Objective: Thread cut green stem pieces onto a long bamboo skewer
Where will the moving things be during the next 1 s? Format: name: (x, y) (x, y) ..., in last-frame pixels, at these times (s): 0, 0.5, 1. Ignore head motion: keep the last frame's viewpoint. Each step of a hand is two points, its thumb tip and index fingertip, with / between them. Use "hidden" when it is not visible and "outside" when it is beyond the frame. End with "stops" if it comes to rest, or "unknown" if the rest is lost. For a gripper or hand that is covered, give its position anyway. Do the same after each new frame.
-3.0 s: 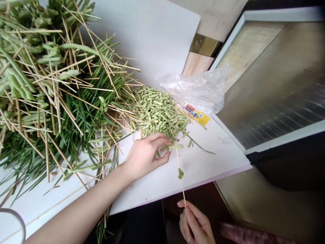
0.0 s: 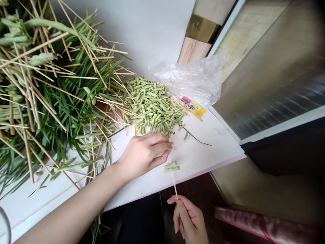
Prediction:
left hand: (170, 152)/(171, 150) (169, 148)/(172, 139) (160, 140)/(165, 133)

